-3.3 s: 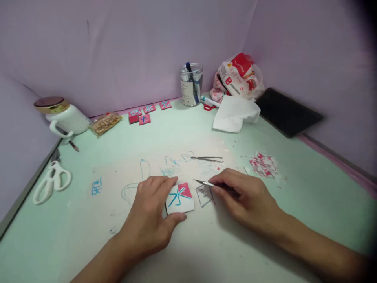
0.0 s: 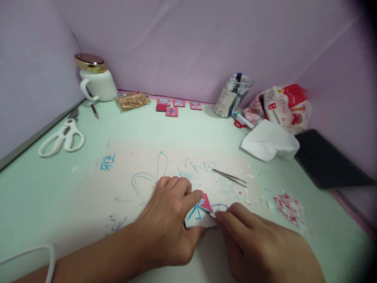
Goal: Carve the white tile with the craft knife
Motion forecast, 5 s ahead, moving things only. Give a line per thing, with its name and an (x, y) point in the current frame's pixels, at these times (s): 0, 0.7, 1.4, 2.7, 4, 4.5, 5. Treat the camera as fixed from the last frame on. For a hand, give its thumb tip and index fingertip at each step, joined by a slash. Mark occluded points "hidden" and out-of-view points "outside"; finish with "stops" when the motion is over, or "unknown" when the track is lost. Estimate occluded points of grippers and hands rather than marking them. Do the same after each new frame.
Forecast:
white square tile with blue character and pink corner: (200, 211) (200, 211) (199, 211) (199, 212) (194, 214) (192, 213) (203, 201)
craft knife with dark handle: (218, 219) (216, 216) (219, 217) (243, 225) (229, 215) (226, 214) (241, 209)
left hand: (199, 224)/(205, 202) (198, 225)/(203, 206) (197, 224)/(205, 204) (196, 223)/(206, 201) (193, 231)/(198, 196) (196, 230)/(197, 196) (202, 224)/(199, 183)
right hand: (234, 222)/(221, 227) (240, 224)/(218, 221) (234, 226)/(219, 220) (272, 235)/(246, 231) (233, 216)/(224, 209) (232, 216)/(222, 210) (240, 208)/(230, 202)

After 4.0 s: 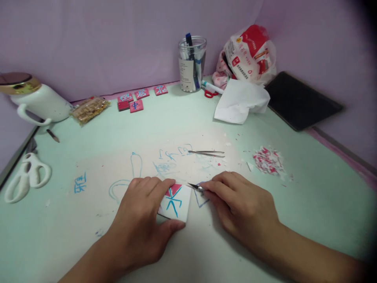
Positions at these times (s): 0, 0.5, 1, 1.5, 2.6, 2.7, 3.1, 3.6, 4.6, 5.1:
white square tile with blue character and pink corner: (175, 202) (174, 202) (180, 188) (183, 199) (181, 193) stops
craft knife with dark handle: (207, 191) (205, 191) (216, 183) (204, 169) (198, 180) (198, 180) (197, 182) (197, 184) (204, 176) (200, 178)
left hand: (179, 217)/(175, 185) (181, 216)/(174, 184) (185, 208)/(171, 172) (189, 213)/(173, 176) (178, 203)/(178, 177) (178, 204)/(178, 175) (177, 202)/(179, 175) (178, 202)/(179, 175) (174, 203)/(178, 173) (178, 200)/(183, 176)
right hand: (212, 191)/(203, 187) (210, 191)/(202, 189) (214, 182)/(206, 179) (205, 168)/(195, 167) (203, 177)/(192, 176) (203, 178)/(193, 178) (203, 178)/(195, 180) (203, 180)/(195, 183) (207, 173)/(199, 174) (206, 176)/(195, 177)

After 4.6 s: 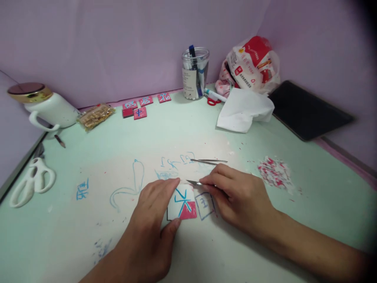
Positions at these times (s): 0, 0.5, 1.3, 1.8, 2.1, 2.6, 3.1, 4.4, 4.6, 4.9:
craft knife with dark handle: (206, 186) (202, 189) (204, 191) (205, 194) (203, 193) (204, 194) (202, 194) (209, 196) (209, 197) (213, 199)
left hand: (175, 215)/(180, 183) (179, 211)/(184, 187) (178, 210)/(184, 187) (178, 212)/(185, 189) (181, 213)/(182, 190) stops
right hand: (210, 184)/(202, 184) (209, 187)/(197, 187) (211, 190)/(202, 194) (212, 194)/(203, 199) (208, 190)/(199, 192) (211, 192)/(203, 196) (209, 191)/(200, 194) (210, 197)/(206, 203) (210, 197)/(206, 203) (214, 198)/(209, 205)

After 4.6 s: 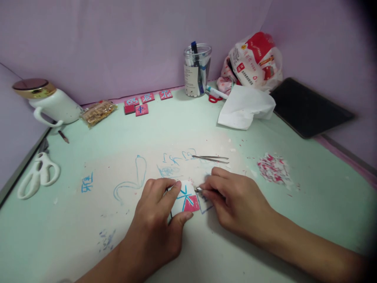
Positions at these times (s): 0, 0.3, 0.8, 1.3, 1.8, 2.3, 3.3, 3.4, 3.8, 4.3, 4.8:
white square tile with blue character and pink corner: (185, 197) (185, 198) (185, 200) (185, 197) (179, 189) (179, 196) (186, 201) stops
craft knife with dark handle: (209, 191) (213, 193) (215, 187) (214, 184) (213, 183) (208, 190) (208, 190) (208, 190) (207, 191) (204, 189) (207, 186)
left hand: (182, 205)/(185, 185) (182, 205)/(183, 185) (191, 210)/(182, 180) (179, 207)/(185, 178) (175, 196)/(178, 174) (186, 203)/(179, 176) (193, 215)/(178, 184) stops
right hand: (210, 191)/(206, 197) (214, 192)/(209, 199) (216, 187)/(208, 187) (217, 183)/(208, 183) (215, 184)/(204, 182) (209, 187)/(202, 187) (212, 187)/(205, 187) (212, 187)/(205, 187) (211, 190)/(205, 194) (218, 193)/(199, 187) (217, 185)/(205, 185)

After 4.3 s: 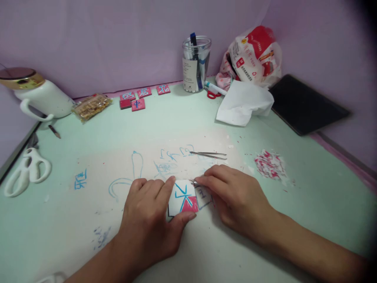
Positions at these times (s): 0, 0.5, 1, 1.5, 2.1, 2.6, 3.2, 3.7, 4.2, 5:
craft knife with dark handle: (201, 185) (205, 182) (204, 181) (206, 184) (206, 178) (212, 188) (215, 169) (216, 170) (219, 171) (229, 170)
left hand: (190, 207)/(177, 182) (189, 209)/(176, 182) (187, 209)/(178, 181) (186, 207)/(178, 182) (187, 207)/(177, 181) (188, 208)/(177, 180) (187, 177)/(189, 188) (184, 175)/(189, 185) (150, 156)/(152, 149) (190, 199)/(178, 176)
right hand: (215, 189)/(197, 183) (214, 181)/(203, 181) (214, 180)/(201, 180) (216, 182)/(205, 185) (215, 179)/(204, 177) (212, 186)/(201, 186) (219, 170)/(210, 168) (219, 171)/(208, 169) (221, 172)/(210, 169) (229, 168)/(222, 167)

